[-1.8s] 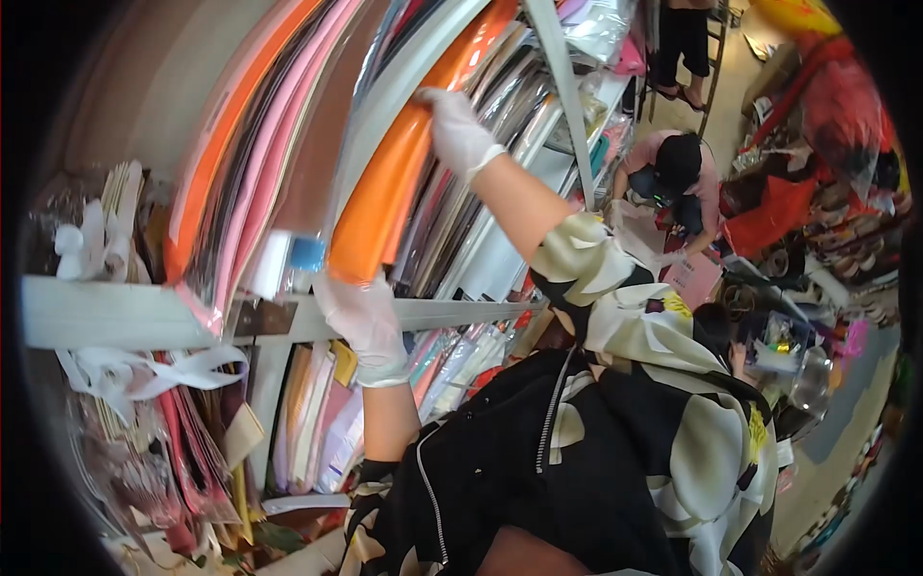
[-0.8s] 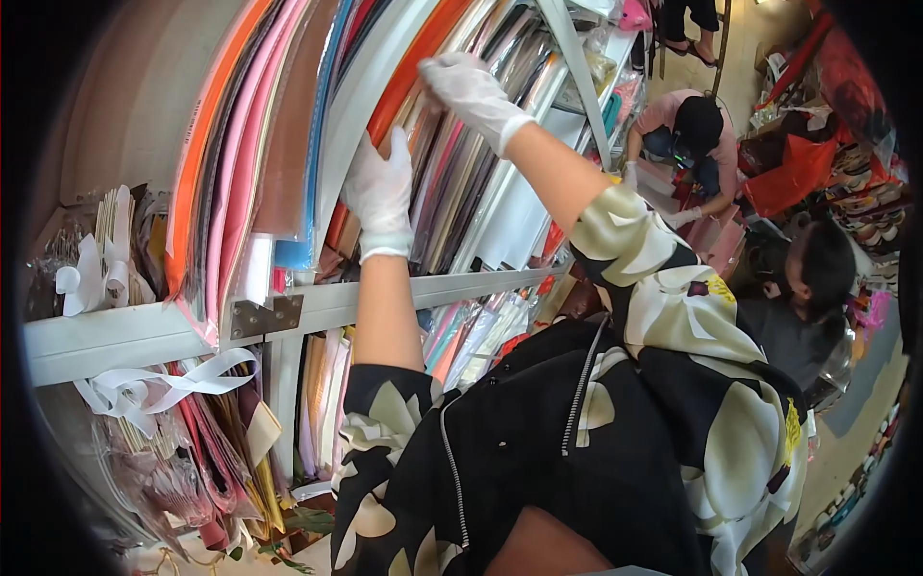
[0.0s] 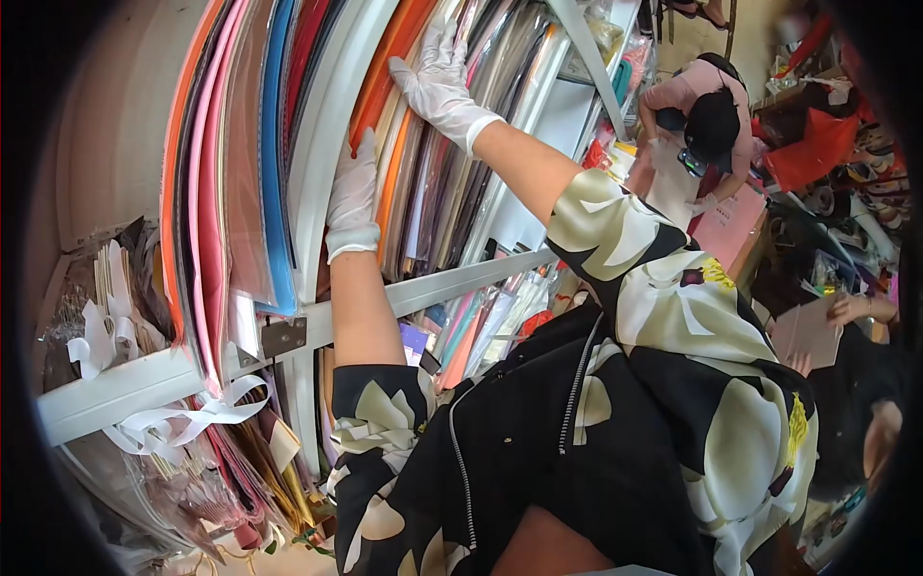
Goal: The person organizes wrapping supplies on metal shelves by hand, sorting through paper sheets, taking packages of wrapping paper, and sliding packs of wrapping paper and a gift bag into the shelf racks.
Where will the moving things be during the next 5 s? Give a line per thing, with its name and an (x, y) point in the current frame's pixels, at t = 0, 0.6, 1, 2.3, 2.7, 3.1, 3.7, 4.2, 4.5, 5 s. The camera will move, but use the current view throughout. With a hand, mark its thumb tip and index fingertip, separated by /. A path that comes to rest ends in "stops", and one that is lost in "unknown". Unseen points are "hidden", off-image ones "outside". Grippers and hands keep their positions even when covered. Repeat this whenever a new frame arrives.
plain orange wrapping paper pack: (375, 94) (376, 96) (380, 87) (400, 46) (407, 29) hidden hidden hidden hidden hidden
orange wrapping paper pack with pink label: (177, 151) (177, 151) (177, 151) (177, 151) (177, 151) (177, 151) (195, 120) (173, 129) (205, 101) (219, 97)
left hand: (367, 132)/(341, 116) (359, 152)/(326, 140) (367, 158)/(323, 157) (358, 105)/(345, 104) (368, 121)/(344, 115) (378, 157)/(361, 138) (303, 386)/(297, 317) (201, 394)/(250, 353) (198, 390)/(247, 347) (200, 381)/(253, 358)
right hand: (386, 65)/(435, 24) (405, 103)/(438, 51) (374, 145)/(408, 97) (495, 16)/outside (492, 18)/(524, 1) (463, 28)/outside (169, 260)/(159, 283) (98, 209)/(107, 198) (142, 216)/(136, 228) (176, 247)/(164, 246)

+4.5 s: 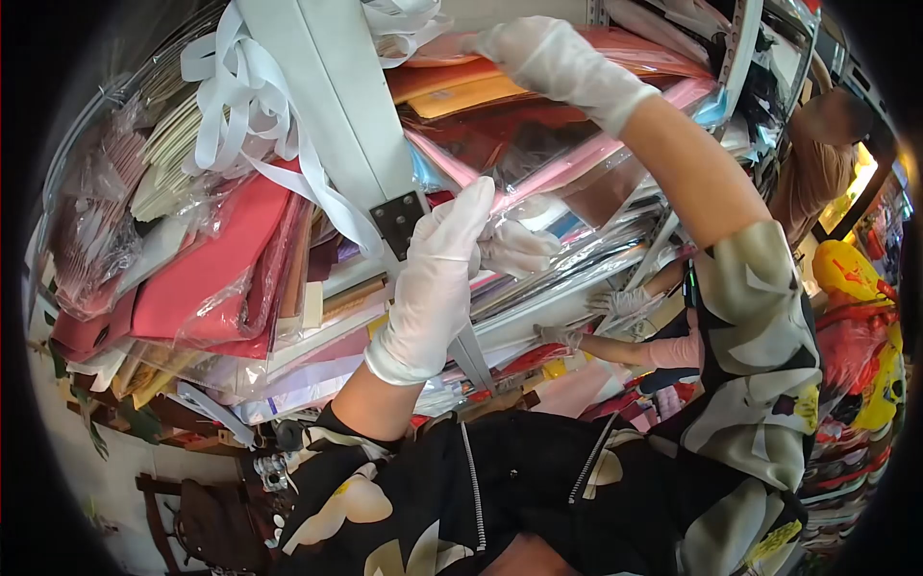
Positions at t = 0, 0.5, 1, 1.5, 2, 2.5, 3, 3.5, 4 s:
orange wrapping paper pack with pink label: (526, 65) (525, 73) (528, 62) (537, 75) (566, 47) (580, 45) (538, 51) (570, 109) (621, 121)
left hand: (473, 178)/(529, 220) (477, 178)/(526, 229) (478, 181)/(524, 224) (476, 178)/(528, 216) (489, 178)/(537, 211) (490, 206)/(528, 242) (490, 258)/(554, 227) (547, 207)/(619, 204) (560, 94)/(625, 111)
right hand: (501, 56)/(468, 42) (452, 90)/(423, 70) (502, 73)/(450, 61) (479, 93)/(432, 73) (480, 92)/(453, 82) (472, 84)/(457, 80) (535, 78)/(518, 74) (689, 185)/(669, 139) (760, 192)/(754, 148)

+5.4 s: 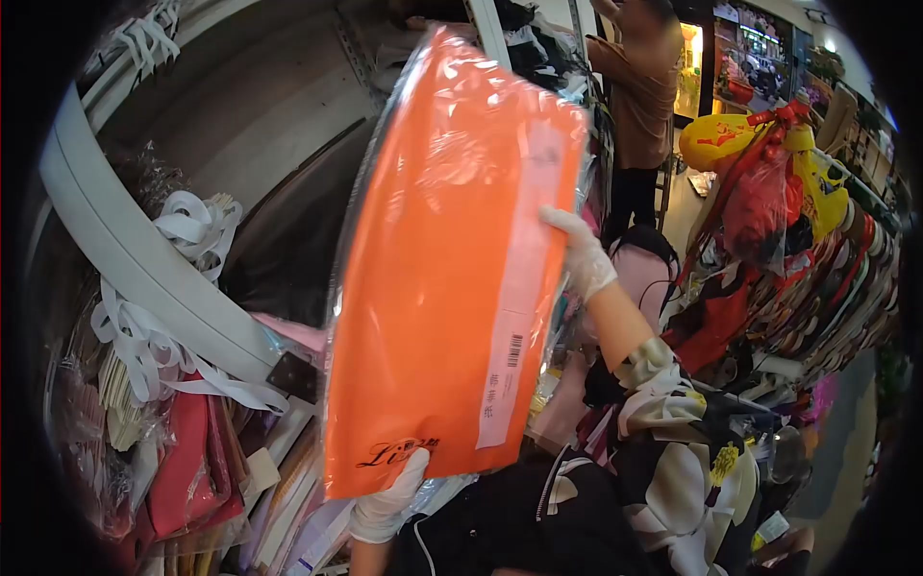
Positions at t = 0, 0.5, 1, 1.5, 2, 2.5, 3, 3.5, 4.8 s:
orange wrapping paper pack with pink label: (454, 266) (563, 317) (518, 330) (475, 328) (466, 337) (466, 319) (462, 317) (467, 304) (457, 231)
left hand: (421, 452)/(411, 429) (486, 427)/(483, 400) (455, 444)/(450, 423) (419, 420)/(430, 411) (396, 394)/(399, 380) (395, 369)/(394, 360) (362, 356)/(370, 346) (372, 368)/(389, 350) (356, 342)/(365, 322)
right hand: (546, 209)/(527, 203) (656, 286)/(649, 275) (588, 291)/(580, 280) (539, 268)/(531, 259) (532, 257)/(525, 252) (528, 258)/(521, 254) (518, 258)/(513, 250) (513, 248)/(510, 243) (449, 201)/(438, 203)

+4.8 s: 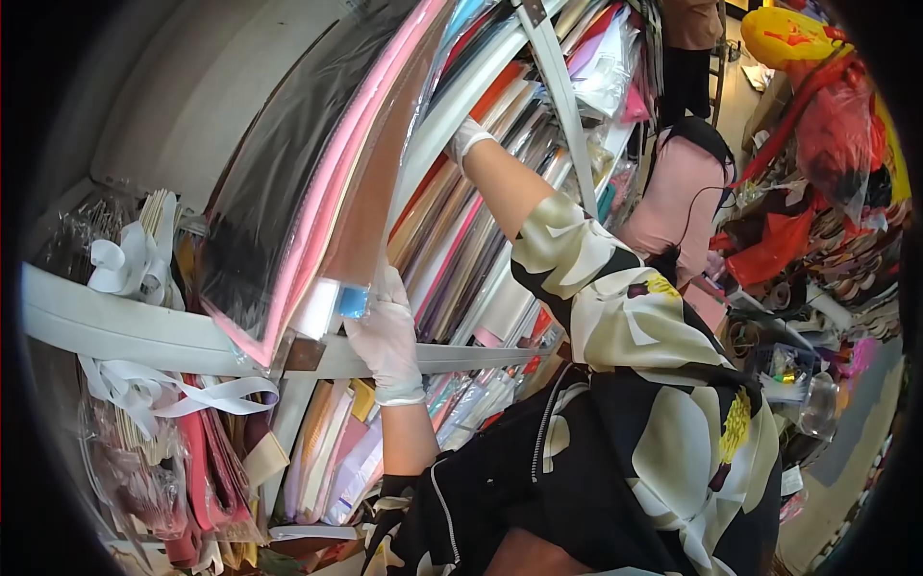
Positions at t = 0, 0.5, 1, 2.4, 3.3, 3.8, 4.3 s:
orange wrapping paper pack with pink label: (459, 132) (446, 156) (430, 167) (433, 164) (423, 177) (425, 171) (431, 165)
left hand: (345, 297)/(357, 266) (384, 268)/(377, 256) (402, 211)/(382, 197) (407, 216)/(384, 199) (435, 224)/(376, 201) (422, 227)/(363, 210) (422, 228)/(366, 210)
right hand: (448, 95)/(437, 98) (438, 102)/(431, 112) (441, 151)/(446, 147) (460, 115)/(467, 135) (478, 87)/(510, 72) (454, 135)/(491, 116) (436, 207)/(466, 178)

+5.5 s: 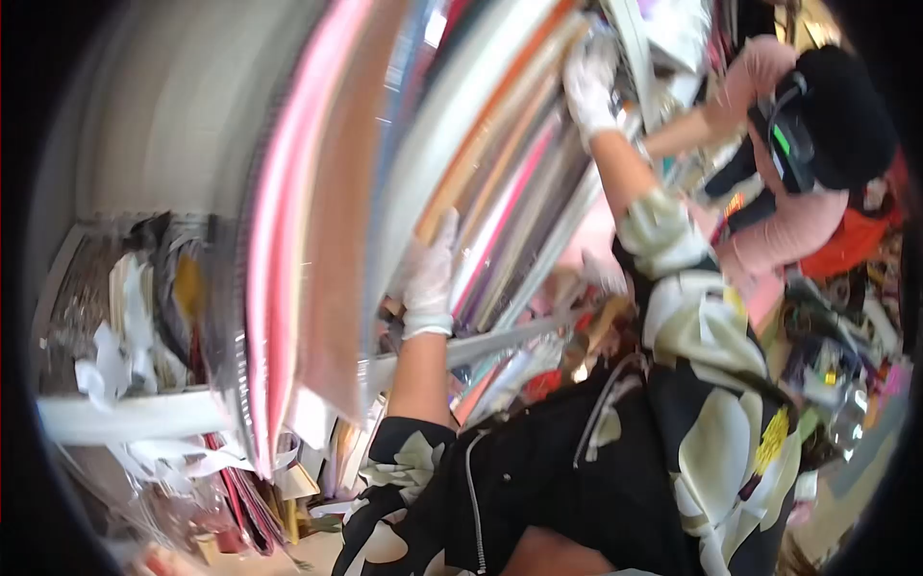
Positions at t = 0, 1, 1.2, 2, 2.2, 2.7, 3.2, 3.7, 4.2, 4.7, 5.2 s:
bundle of black and pink paper packs: (274, 216) (274, 216) (251, 214) (236, 189) (248, 207) (276, 199) (261, 200) (250, 159) (251, 67) outside outside
dusty rose wrapping paper pack: hidden hidden hidden hidden hidden (149, 428) (149, 428) (149, 428) (149, 428) (166, 400) (175, 414)
left hand: (459, 211)/(404, 212) (388, 409)/(371, 376) (308, 443)/(322, 418) (261, 470)/(310, 470) (322, 512)/(399, 494) (309, 429)/(333, 437) (363, 465)/(370, 463) outside/(309, 545) (171, 495)/(165, 384) (235, 448)/(196, 405) (241, 461)/(258, 423)
right hand: (567, 49)/(580, 27) (316, 395)/(174, 377) (288, 439)/(198, 419) (152, 346)/(135, 317) (187, 366)/(153, 352) (336, 396)/(219, 394) (360, 460)/(209, 444) (157, 361)/(92, 324) unknown

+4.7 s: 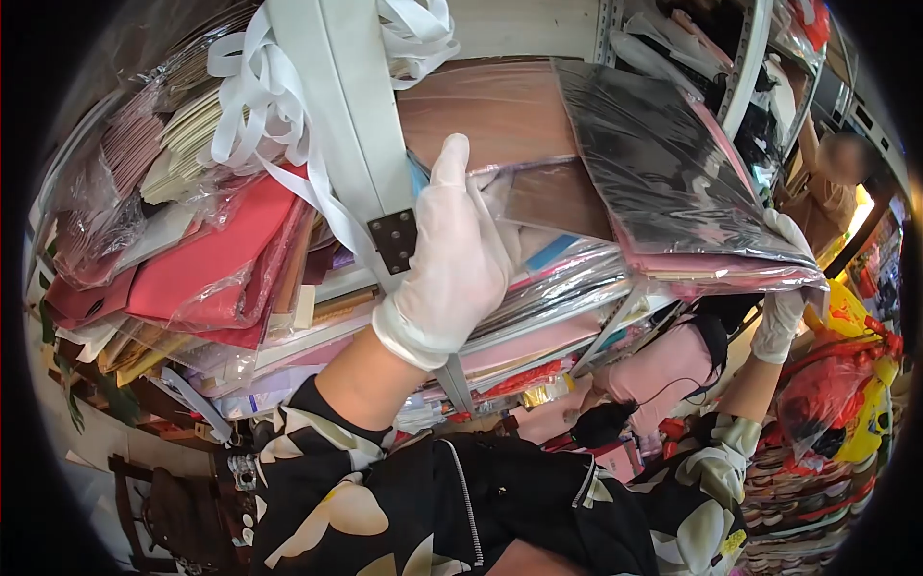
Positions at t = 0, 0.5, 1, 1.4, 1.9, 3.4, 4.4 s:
bundle of black and pink paper packs: (671, 173) (670, 180) (668, 186) (661, 173) (653, 155) (658, 156) (605, 150)
dusty rose wrapping paper pack: (490, 115) (510, 131) (528, 146) (541, 132) (515, 124) (508, 136) (473, 166)
left hand: (504, 194)/(484, 146) (548, 204)/(533, 205) (465, 170)/(486, 132) (512, 197)/(535, 188) (558, 206)/(558, 186) (545, 189)/(542, 189) (699, 259)/(696, 259)
right hand: (791, 270)/(777, 216) (784, 266)/(779, 216) (785, 269)/(774, 219) (764, 247)/(771, 219) (750, 236)/(764, 217) (732, 213)/(748, 179) (709, 238)/(719, 197)

